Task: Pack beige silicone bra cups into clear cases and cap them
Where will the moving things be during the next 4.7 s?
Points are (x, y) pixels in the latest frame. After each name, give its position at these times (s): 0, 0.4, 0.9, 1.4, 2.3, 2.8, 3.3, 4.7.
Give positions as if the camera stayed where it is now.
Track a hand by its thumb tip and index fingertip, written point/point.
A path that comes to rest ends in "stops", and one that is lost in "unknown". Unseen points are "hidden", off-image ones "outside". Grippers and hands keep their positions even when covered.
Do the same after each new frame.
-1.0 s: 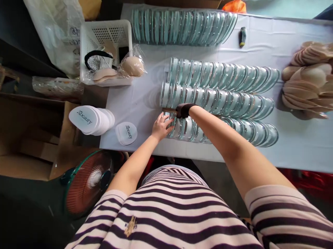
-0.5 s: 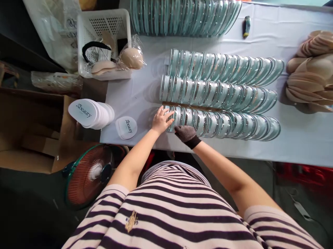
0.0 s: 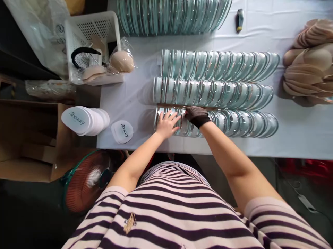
left hand: (178, 127)/(180, 117) (179, 127)/(180, 117) (183, 128)/(186, 119) (188, 130)/(192, 120) (200, 133)/(204, 121) (197, 133)/(202, 121) (211, 133)/(213, 122) (221, 134)/(227, 122)
right hand: (184, 115)/(186, 114) (182, 124)/(182, 122) (187, 132)/(187, 131) (193, 121)/(193, 120) (203, 114)/(202, 112) (199, 141)/(195, 141) (215, 116)/(212, 113) (229, 115)/(227, 111)

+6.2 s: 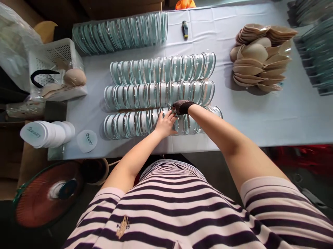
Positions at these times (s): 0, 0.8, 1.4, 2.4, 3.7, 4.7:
left hand: (177, 131)/(177, 118) (175, 132)/(176, 118) (186, 129)/(187, 115) (184, 130)/(186, 116) (196, 129)/(197, 116) (207, 130)/(207, 117)
right hand: (177, 115)/(174, 111) (177, 138)/(176, 138) (186, 113)/(185, 110) (186, 139)/(184, 138) (196, 138)/(192, 137) (210, 118)/(208, 114)

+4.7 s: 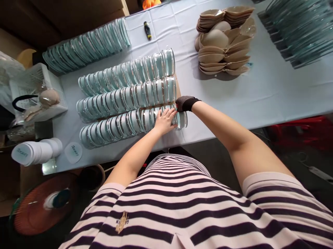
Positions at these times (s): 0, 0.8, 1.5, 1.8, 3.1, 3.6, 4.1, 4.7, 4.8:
small bunch of white logo cards: hidden hidden hidden hidden (34, 148) (42, 146) (52, 158) (91, 156) (86, 153)
left hand: (176, 125)/(176, 112) (176, 125)/(176, 112) (129, 148)/(126, 139) (80, 158)/(72, 159) (42, 153)/(39, 150) (44, 150)/(37, 152) unknown
right hand: (178, 112)/(178, 108) (182, 133)/(181, 131) (177, 117)/(184, 104) (154, 116)/(156, 102) (31, 145)/(34, 144) unknown

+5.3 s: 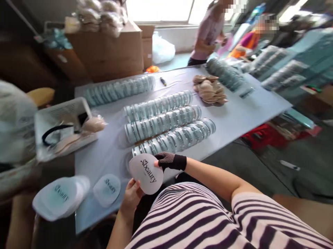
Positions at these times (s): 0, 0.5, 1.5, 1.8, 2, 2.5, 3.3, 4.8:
small bunch of white logo cards: (146, 173) (187, 157) (207, 128) (202, 129) (200, 131) (203, 114) (203, 116) (195, 117)
white logo card: hidden hidden hidden hidden (218, 126) (220, 135) (211, 130) hidden
left hand: (140, 179)/(141, 175) (185, 156)/(181, 154) (211, 130)/(202, 126) (206, 130)/(198, 128) (203, 131)/(194, 129) (205, 115)/(200, 114) (204, 117)/(200, 115) (197, 118)/(192, 116)
right hand: (152, 165)/(151, 165) (198, 151)/(199, 152) (218, 123)/(210, 121) (213, 135)/(208, 129) (224, 131)/(219, 132) (229, 140)/(227, 141) (214, 132)/(212, 135) (219, 142)/(215, 143)

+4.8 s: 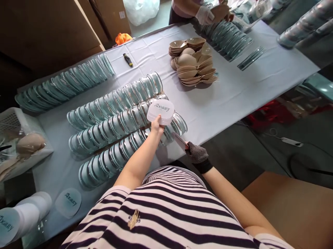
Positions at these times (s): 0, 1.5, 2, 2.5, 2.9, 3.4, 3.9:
small bunch of white logo cards: (160, 112) (159, 120) (151, 117) (151, 118) (152, 119) (150, 119) (151, 124)
white logo card: hidden hidden (180, 130) (166, 138) hidden hidden hidden
left hand: (161, 114)/(157, 111) (160, 123)/(156, 119) (151, 121)/(148, 118) (150, 121)/(147, 118) (151, 122)/(148, 119) (151, 122)/(146, 118) (151, 128)/(147, 123)
right hand: (185, 145)/(184, 143) (169, 121)/(173, 111) (183, 140)/(184, 136) (166, 141)/(168, 138) (166, 142)/(165, 142) (161, 140)/(162, 142) (165, 123)/(168, 114)

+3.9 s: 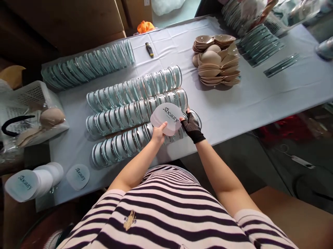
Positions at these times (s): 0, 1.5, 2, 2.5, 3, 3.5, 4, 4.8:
small bunch of white logo cards: (166, 118) (159, 117) (158, 117) (148, 124) (148, 114) (149, 116) (149, 116) (138, 125)
white logo card: hidden hidden hidden (167, 121) (159, 139) hidden hidden hidden
left hand: (167, 122)/(162, 116) (157, 119)/(155, 115) (158, 120)/(155, 116) (149, 125)/(146, 121) (146, 117)/(144, 113) (147, 118)/(146, 113) (147, 118)/(146, 113) (139, 126)/(138, 122)
right hand: (182, 119)/(186, 111) (170, 141)/(169, 141) (174, 126)/(175, 122) (173, 131)/(174, 127) (162, 146)/(164, 144) (163, 141)/(163, 142) (157, 142)/(156, 144) (165, 132)/(167, 130)

